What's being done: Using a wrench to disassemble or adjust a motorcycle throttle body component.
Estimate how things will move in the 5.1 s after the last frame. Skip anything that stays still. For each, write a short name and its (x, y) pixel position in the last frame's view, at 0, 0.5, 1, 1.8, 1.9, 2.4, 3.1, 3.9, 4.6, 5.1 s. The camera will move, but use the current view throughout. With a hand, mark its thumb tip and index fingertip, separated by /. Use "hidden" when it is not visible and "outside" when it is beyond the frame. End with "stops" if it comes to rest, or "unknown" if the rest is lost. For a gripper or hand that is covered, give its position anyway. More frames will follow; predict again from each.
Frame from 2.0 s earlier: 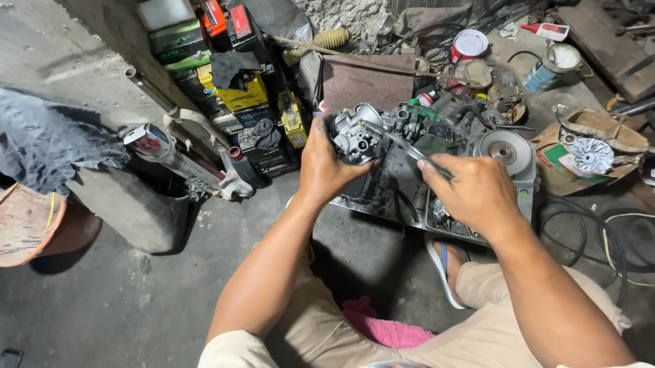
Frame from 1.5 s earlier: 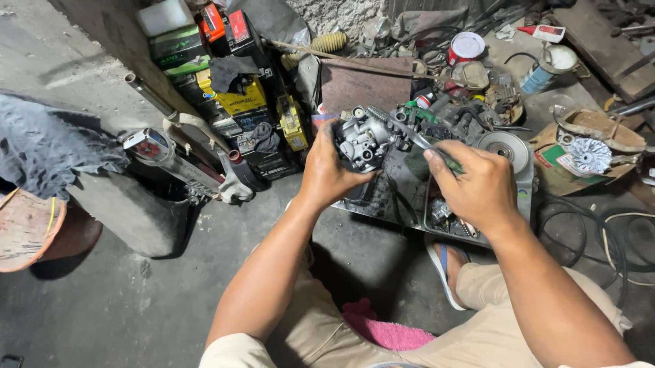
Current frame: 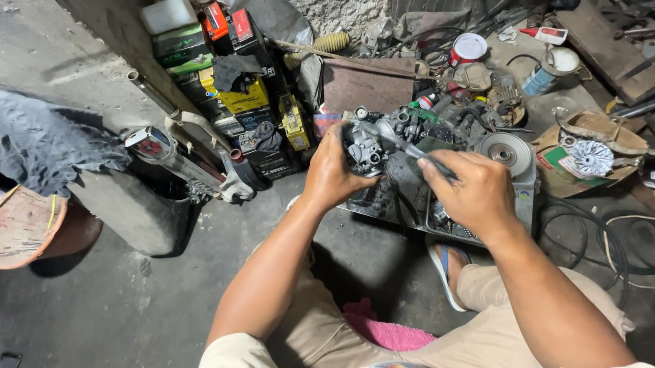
silver metal carburetor (throttle body): (365, 148) (367, 147) (367, 146) (386, 150) (392, 148) (387, 139) (359, 136) (347, 134) (343, 130) (340, 130)
green-handled cleaning toothbrush: (408, 148) (414, 144) (417, 145) (441, 106) (430, 112) (450, 117) (423, 142) (404, 144) stops
left hand: (378, 178)/(350, 123) (379, 179)/(351, 125) (378, 176)/(348, 122) (381, 188)/(369, 128) (380, 185)/(377, 132) (392, 172)/(347, 114) (346, 129)/(344, 126) (342, 134)/(328, 127) (357, 139)/(318, 115) (346, 135)/(322, 122)
right hand: (426, 161)/(426, 158) (428, 158)/(432, 152) (432, 159)/(437, 152) (421, 141)/(425, 140) (407, 138)/(411, 141) (425, 136)/(422, 138) (423, 147)/(421, 153) (415, 158)/(415, 149) (414, 159)/(415, 154) (412, 160)/(407, 155)

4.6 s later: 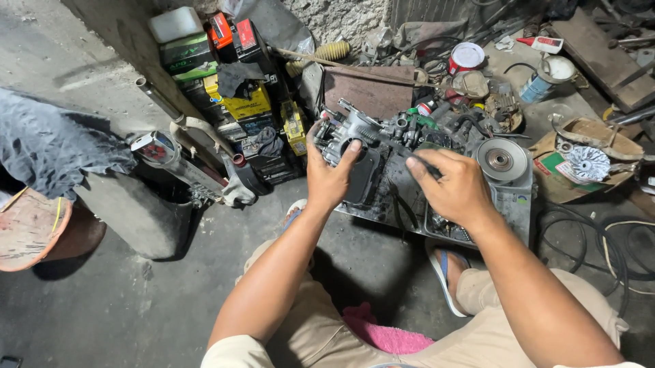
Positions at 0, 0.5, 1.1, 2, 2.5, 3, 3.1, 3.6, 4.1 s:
silver metal carburetor (throttle body): (343, 134) (340, 134) (337, 135) (343, 134) (351, 136) (357, 137) (358, 136) (348, 136) (351, 139)
left hand: (356, 143)/(318, 119) (346, 139)/(322, 126) (337, 136)/(323, 128) (365, 147)/(315, 109) (374, 154)/(322, 111) (373, 154)/(334, 113) (373, 152)/(333, 112) (369, 149)/(305, 104) (370, 160)/(320, 107)
right hand: (411, 161)/(412, 157) (409, 163)/(405, 158) (410, 161)/(408, 154) (412, 161)/(410, 153) (414, 165)/(415, 158) (422, 164)/(423, 157) (418, 166)/(421, 160) (418, 164)/(419, 159) (422, 170)/(420, 161)

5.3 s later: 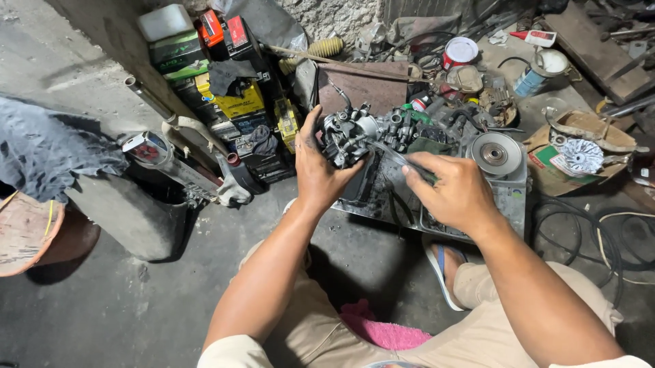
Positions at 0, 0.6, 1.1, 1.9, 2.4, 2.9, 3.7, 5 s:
green-handled cleaning toothbrush: (400, 160) (403, 152) (398, 152) (399, 146) (399, 147) (398, 146) (401, 147) (402, 155)

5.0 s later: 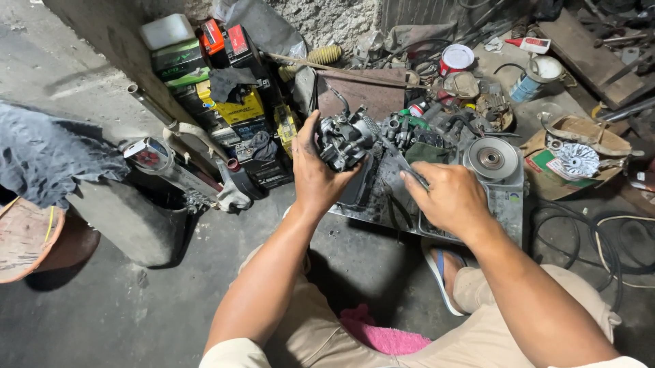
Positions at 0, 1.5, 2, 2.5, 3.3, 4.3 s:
left hand: (364, 159)/(312, 112) (356, 152)/(297, 103) (356, 151)/(297, 103) (358, 152)/(298, 103) (367, 162)/(313, 111) (365, 158)/(307, 108)

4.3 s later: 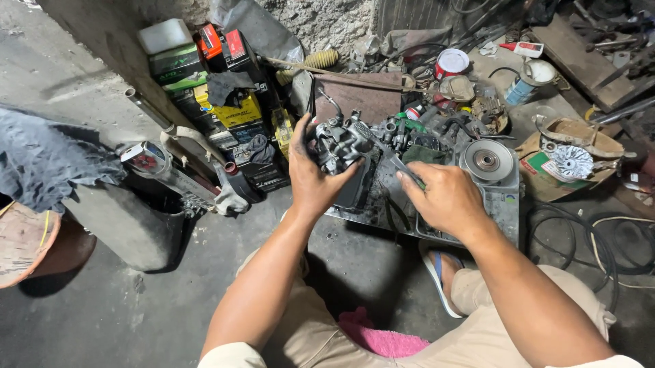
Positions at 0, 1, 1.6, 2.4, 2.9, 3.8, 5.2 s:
silver metal carburetor (throttle body): (339, 144) (330, 141) (332, 142) (323, 137) (324, 138) (319, 139) (329, 147)
green-handled cleaning toothbrush: (393, 159) (389, 159) (389, 161) (383, 159) stops
left hand: (361, 161)/(304, 111) (353, 153)/(293, 111) (355, 153)/(296, 114) (337, 140)/(285, 117) (332, 137)/(299, 120) (320, 135)/(292, 136) (319, 134)/(316, 132)

